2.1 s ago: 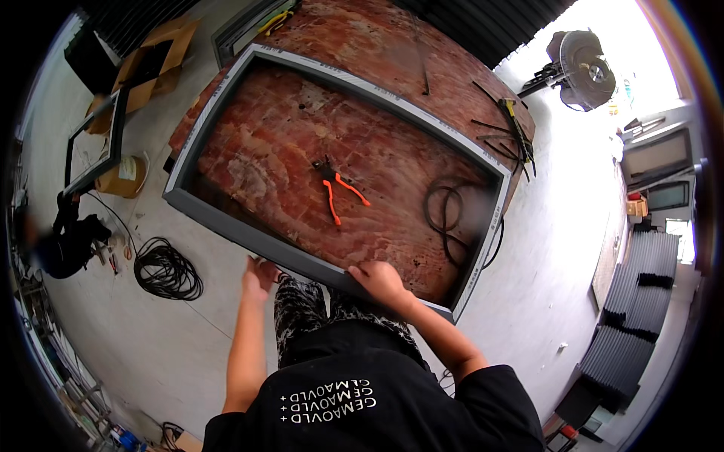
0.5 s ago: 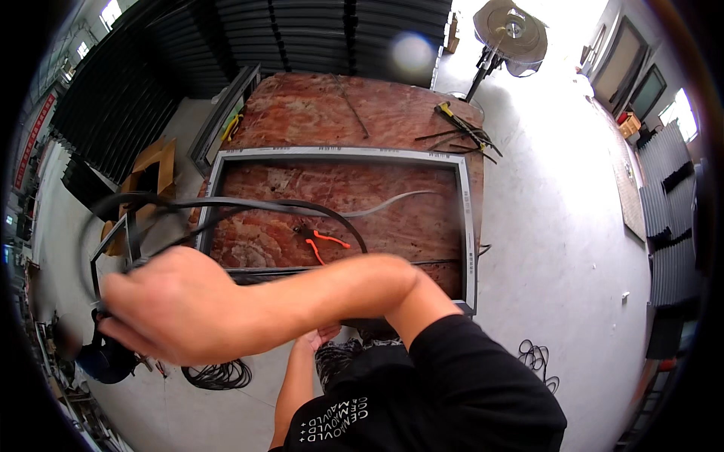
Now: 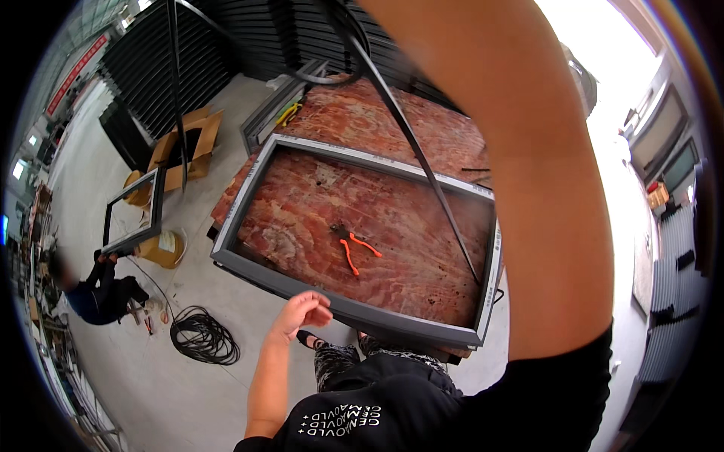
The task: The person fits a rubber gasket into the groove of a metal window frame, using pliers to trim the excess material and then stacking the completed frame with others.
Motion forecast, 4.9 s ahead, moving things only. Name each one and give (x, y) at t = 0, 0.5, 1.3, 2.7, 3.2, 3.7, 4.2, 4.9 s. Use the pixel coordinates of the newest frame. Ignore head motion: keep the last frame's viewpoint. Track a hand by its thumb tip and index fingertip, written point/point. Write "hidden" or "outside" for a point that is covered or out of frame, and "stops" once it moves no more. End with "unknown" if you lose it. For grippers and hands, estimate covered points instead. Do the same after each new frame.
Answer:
black rubber gasket strip: (314, 144) (315, 100) (333, 175) (340, 280) (320, 293) (310, 294) (348, 276) (374, 274)
left hand: (316, 302)/(326, 303) (417, 252)/(425, 265) (121, 158)/(138, 176) (247, 295)/(245, 298) (250, 282)/(238, 273) (253, 304)/(260, 299) (245, 316)/(250, 318) (295, 295)/(296, 299)

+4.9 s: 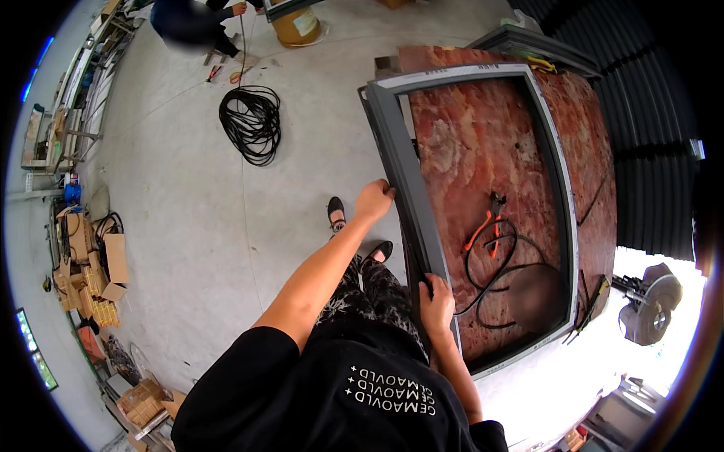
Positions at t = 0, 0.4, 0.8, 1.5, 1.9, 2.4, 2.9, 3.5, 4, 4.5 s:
black rubber gasket strip: (484, 273) (494, 284) (498, 280) (496, 283) (496, 281) (496, 281) (490, 305) (484, 314) (481, 301) (484, 316)
left hand: (394, 194)/(388, 195) (394, 189)/(393, 190) (394, 183)/(395, 192) (398, 193)/(401, 200) (402, 208)/(403, 213) (400, 202)/(403, 206) (398, 200)/(400, 205) (401, 212)/(402, 216) (391, 199)/(393, 203) (397, 208)/(399, 210)
right hand: (426, 285)/(430, 278) (423, 284)/(427, 276) (426, 281)/(430, 271) (416, 280)/(415, 273) (416, 275)/(417, 271) (414, 274)/(412, 272) (469, 373)/(478, 365) (450, 350)/(454, 347) (433, 364)/(436, 362) (432, 397)/(433, 399)

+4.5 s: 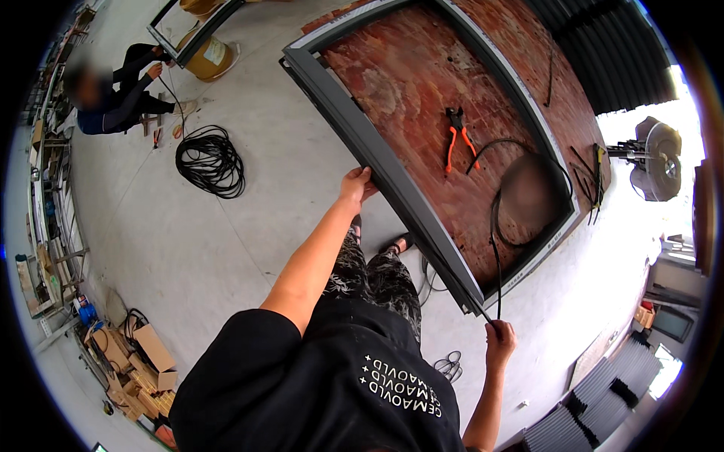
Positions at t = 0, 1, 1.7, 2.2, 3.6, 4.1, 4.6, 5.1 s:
black rubber gasket strip: (498, 226) (498, 227) (494, 229) (497, 231) (491, 226) (493, 225) (493, 224) (514, 252)
left hand: (369, 167)/(372, 168) (373, 179)/(375, 183) (379, 186)/(381, 189) (382, 190)/(386, 193) (406, 224)/(406, 225) (424, 243)/(422, 243) (428, 256)/(429, 257) (428, 257)/(429, 259)
right hand: (489, 327)/(491, 328) (481, 302)/(479, 303) (470, 314)/(470, 316) (479, 319)/(474, 331) (456, 318)/(460, 322) (453, 315)/(460, 319) (455, 311)/(464, 318) (497, 346)/(502, 340)

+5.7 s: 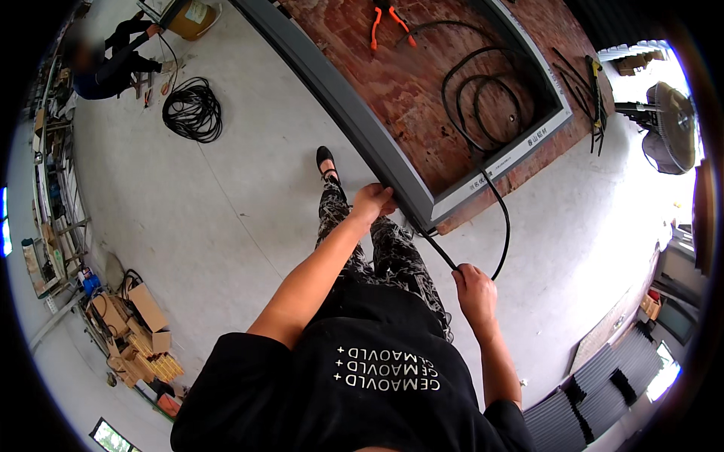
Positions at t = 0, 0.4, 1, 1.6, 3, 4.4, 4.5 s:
gray metal window frame: (409, 59) (409, 59) (409, 59) (409, 59) (360, 86) (444, 54) (444, 51)
black rubber gasket strip: (480, 141) (481, 146) (481, 147) (479, 147) (409, 143) (395, 112) (399, 113)
left hand: (391, 188)/(393, 193) (405, 207)/(404, 211) (419, 229)/(417, 229) (410, 219)/(411, 223) (269, 211)/(275, 209) (359, 201)/(357, 199) (377, 204)/(376, 200)
right hand: (457, 274)/(463, 275) (452, 274)/(458, 275) (446, 273)/(452, 273) (449, 273)/(456, 272) (504, 134)/(520, 122) (451, 174)/(467, 172) (435, 175)/(454, 181)

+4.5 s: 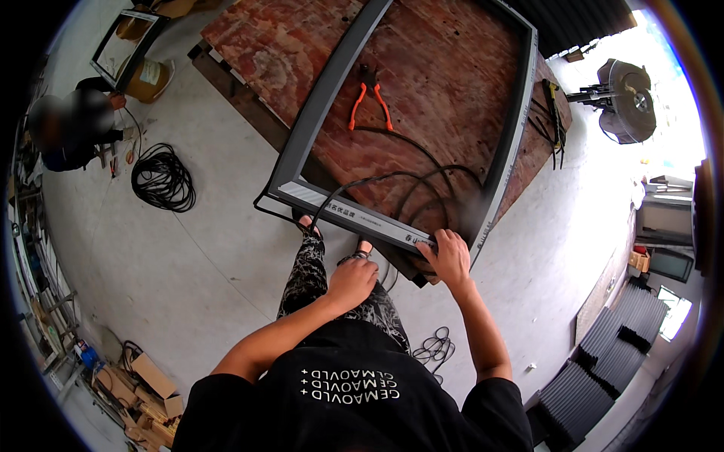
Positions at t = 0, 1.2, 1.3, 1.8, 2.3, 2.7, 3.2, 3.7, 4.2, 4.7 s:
gray metal window frame: (412, 111) (444, 140) (450, 141) (458, 130) (432, 105) (379, 101) (344, 89) stops
black rubber gasket strip: (382, 192) (411, 173) (412, 171) (370, 67) (127, 319) (220, 224) (235, 190) (242, 174) (244, 159) (239, 150)
orange-handled pliers: (369, 96) (369, 96) (369, 96) (369, 96) (369, 96) (369, 96) (380, 91) (385, 92) (312, 199) (286, 212)
left hand: (376, 275)/(374, 270) (434, 193)/(438, 178) (435, 189)/(441, 176) outside (41, 269)/(58, 248) (203, 243)/(200, 243) (251, 186)/(253, 182) (266, 185)/(268, 188) (266, 189)/(266, 194) (260, 184)/(258, 187)
right hand: (422, 243)/(438, 242) (450, 226)/(457, 237) (451, 229)/(458, 240) (445, 227)/(452, 237) (423, 210)/(430, 220) (407, 184)/(413, 180) (374, 112)/(409, 106) (382, 110)/(397, 112) (318, 235)/(303, 213) (287, 231)/(295, 226)

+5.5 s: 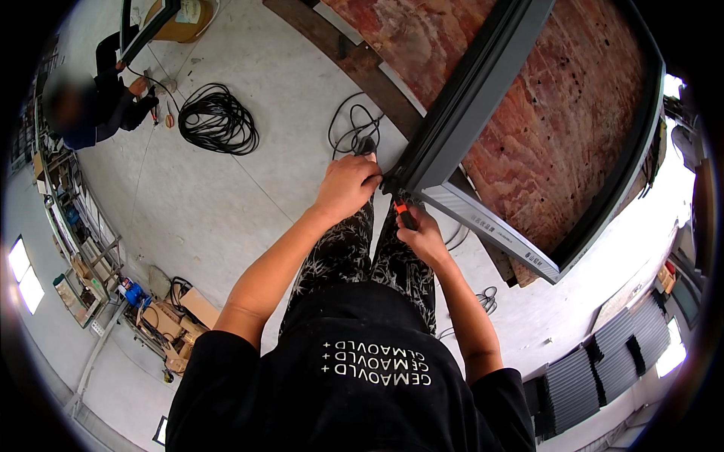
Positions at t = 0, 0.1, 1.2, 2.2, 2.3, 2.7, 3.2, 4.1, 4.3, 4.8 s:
black rubber gasket strip: (355, 129) (356, 128) (365, 139) (373, 146) (373, 145) (363, 136) stops
orange-handled pliers: (402, 206) (401, 207) (563, 176) (554, 164) stops
left hand: (378, 179)/(375, 177) (378, 179)/(375, 178) (383, 179)/(376, 170) (397, 165)/(394, 167) (397, 167)/(394, 167) (390, 174)/(391, 175) (391, 182)/(395, 180) (394, 175)/(390, 182) stops
right hand: (401, 231)/(403, 219) (401, 231)/(400, 216) (558, 201)/(576, 196) (382, 209)/(373, 213) (384, 212)/(376, 214) (410, 207)/(418, 201) (410, 209)/(413, 202) (417, 200)/(420, 195) stops

